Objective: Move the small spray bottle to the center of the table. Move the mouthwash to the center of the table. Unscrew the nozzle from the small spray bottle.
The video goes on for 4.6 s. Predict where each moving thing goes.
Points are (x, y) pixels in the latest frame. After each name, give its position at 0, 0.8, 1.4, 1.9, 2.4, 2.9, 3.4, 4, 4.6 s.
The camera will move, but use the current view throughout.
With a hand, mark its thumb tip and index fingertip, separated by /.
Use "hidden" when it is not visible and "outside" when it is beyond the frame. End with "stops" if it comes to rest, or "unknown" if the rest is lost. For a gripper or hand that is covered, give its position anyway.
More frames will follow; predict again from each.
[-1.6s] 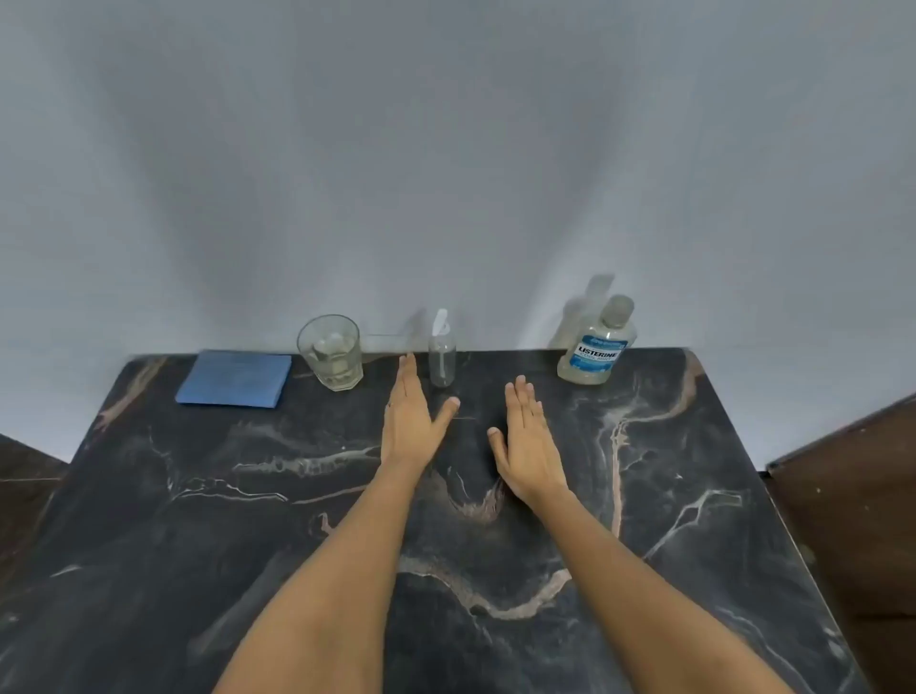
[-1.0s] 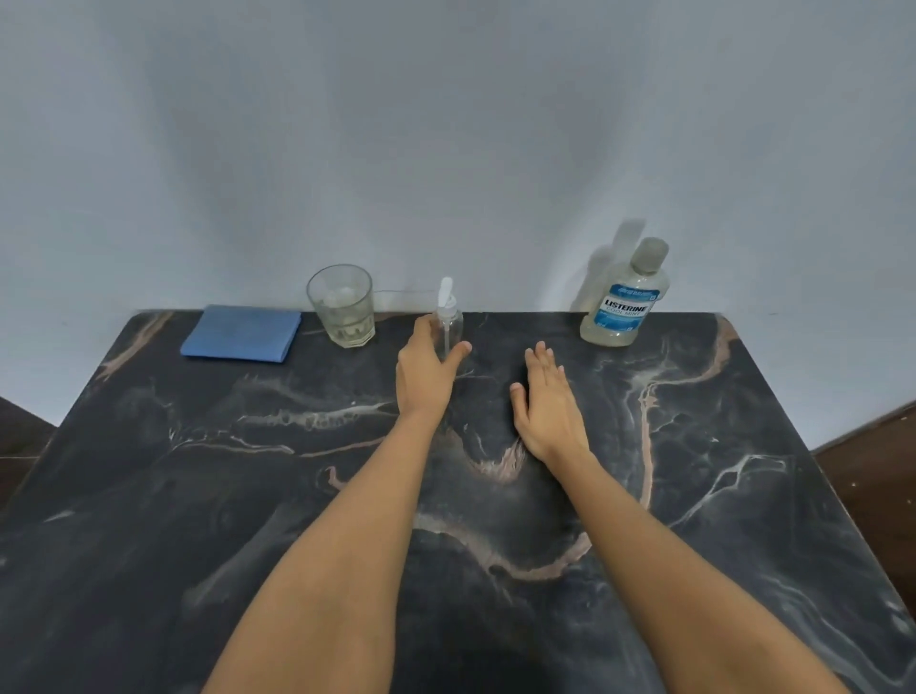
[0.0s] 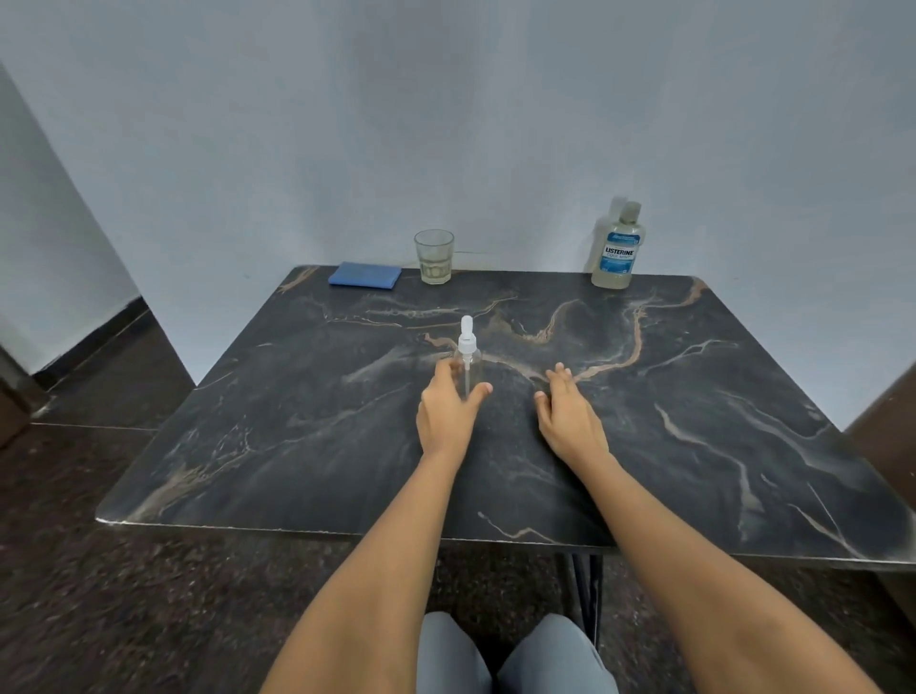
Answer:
Listerine mouthwash bottle: (618, 255) (618, 255) (618, 253) (621, 264) (637, 347) (643, 377) stops
translucent mouthwash cap: (630, 212) (630, 212) (628, 212) (633, 222) (652, 296) (660, 323) stops
left hand: (487, 383)/(457, 366) (573, 364)/(554, 343) (567, 354)/(551, 335) (564, 352)/(552, 343) (565, 382)/(554, 379) (536, 410)/(527, 414) (484, 391)/(451, 373) (462, 393)/(458, 378) (467, 391)/(457, 377)
right hand: (542, 391)/(549, 370) (591, 345)/(625, 323) (587, 271)/(639, 266) (593, 284)/(630, 280) (598, 368)/(643, 359) (593, 403)/(658, 388) (470, 365)/(499, 337) (453, 343)/(462, 343) (455, 348)/(458, 336)

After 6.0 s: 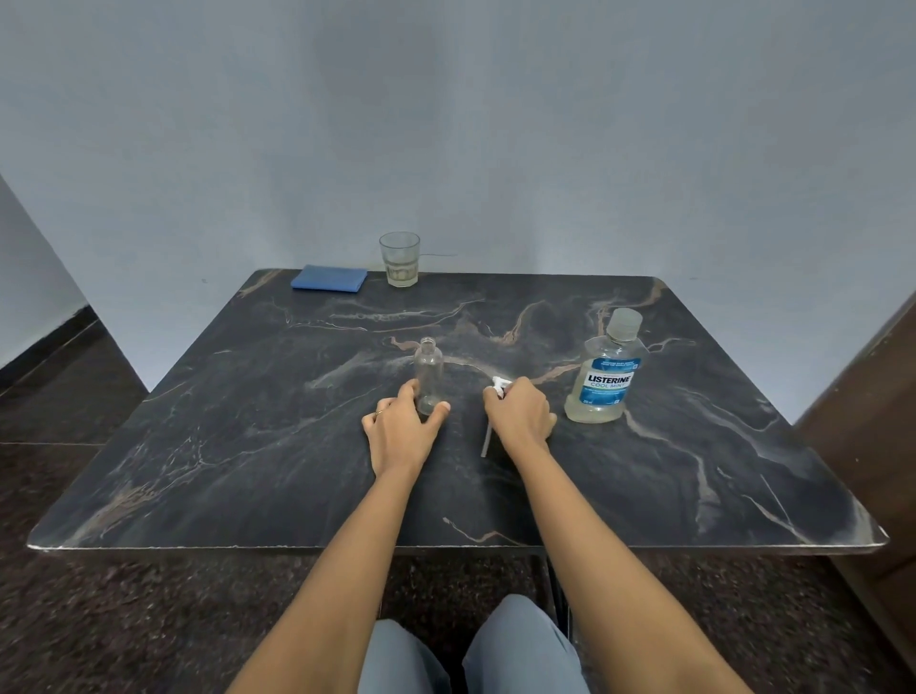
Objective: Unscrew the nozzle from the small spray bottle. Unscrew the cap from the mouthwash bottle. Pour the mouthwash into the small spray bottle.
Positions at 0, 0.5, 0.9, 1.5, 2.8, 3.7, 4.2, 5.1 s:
Listerine mouthwash bottle: (607, 379) (607, 379) (605, 379) (603, 382) (604, 384) (605, 382) (604, 382) (551, 367)
translucent mouthwash cap: (624, 323) hidden hidden hidden (626, 319) (671, 380) (656, 415) (648, 413)
left hand: (443, 399)/(414, 379) (587, 394)/(543, 350) (625, 400)/(594, 356) (611, 403)/(605, 369) (615, 406)/(598, 366) (612, 413)/(594, 371) (524, 400)/(494, 380) (439, 395)/(425, 374)
right hand: (493, 388)/(507, 395) (579, 293)/(636, 283) (579, 292)/(637, 326) (602, 309)/(632, 329) (618, 331)/(609, 327) (657, 392)/(675, 385) (642, 425)/(662, 391) (538, 375)/(551, 328)

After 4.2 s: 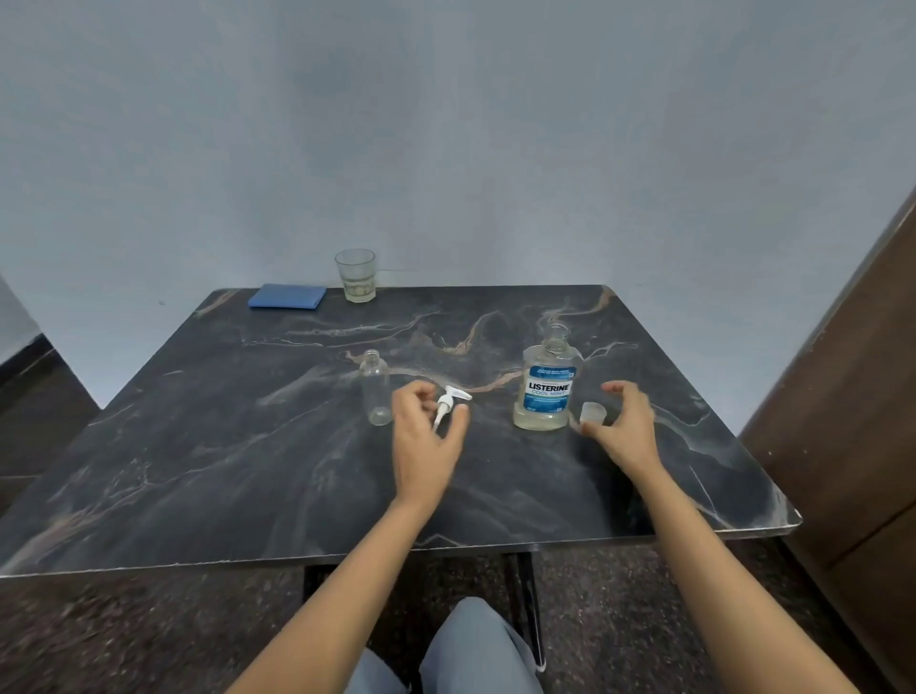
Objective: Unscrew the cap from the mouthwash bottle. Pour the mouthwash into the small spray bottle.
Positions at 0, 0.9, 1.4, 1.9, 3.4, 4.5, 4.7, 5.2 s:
Listerine mouthwash bottle: (547, 386) (496, 374) (442, 365) (442, 361) (440, 346) stops
translucent mouthwash cap: (593, 415) (566, 415) stops
left hand: (463, 406)/(434, 388) (388, 405)/(375, 386) stops
right hand: (582, 426)/(600, 393) (480, 382)/(490, 337) (445, 375)/(426, 317) (445, 368)/(422, 310) (449, 343)/(408, 299) stops

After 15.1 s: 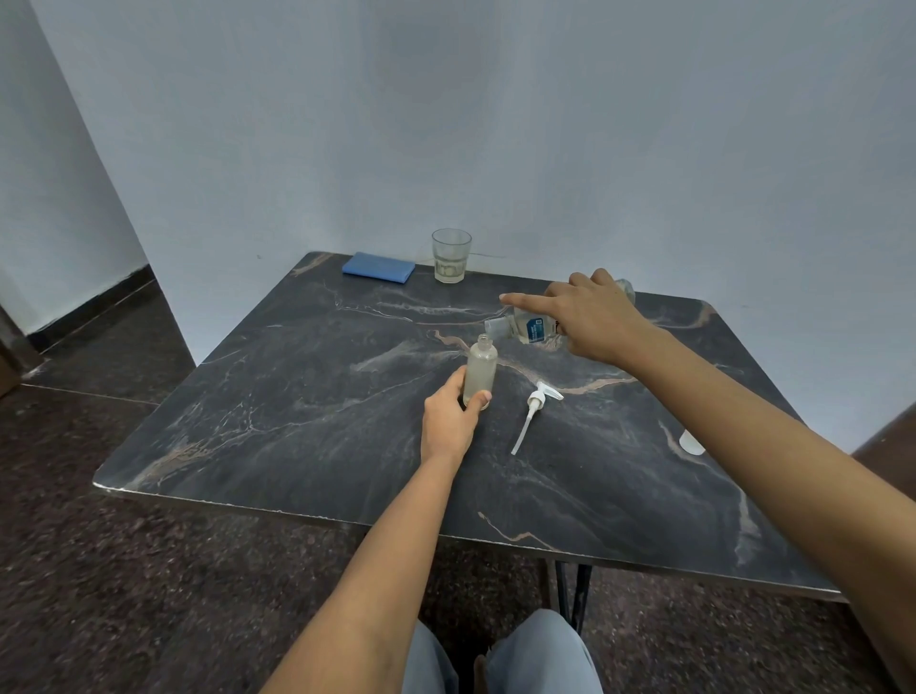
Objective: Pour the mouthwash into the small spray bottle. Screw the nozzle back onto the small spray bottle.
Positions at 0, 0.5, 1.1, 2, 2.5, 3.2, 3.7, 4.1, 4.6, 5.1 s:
white pump nozzle: (537, 399) (537, 399) (537, 399) (537, 399) (547, 392) (544, 260) (507, 283) (490, 320) (487, 331) (484, 333)
Listerine mouthwash bottle: (540, 328) (539, 327) (543, 332) (617, 382) stops
right hand: (558, 314)/(502, 280) (559, 312)/(502, 279) (563, 322)/(511, 281) (603, 395)/(627, 364) (532, 400)/(536, 382) (536, 267)/(559, 249) (505, 294)/(529, 273) (490, 331)/(509, 309) (494, 339)/(511, 316) (512, 343)/(527, 319)

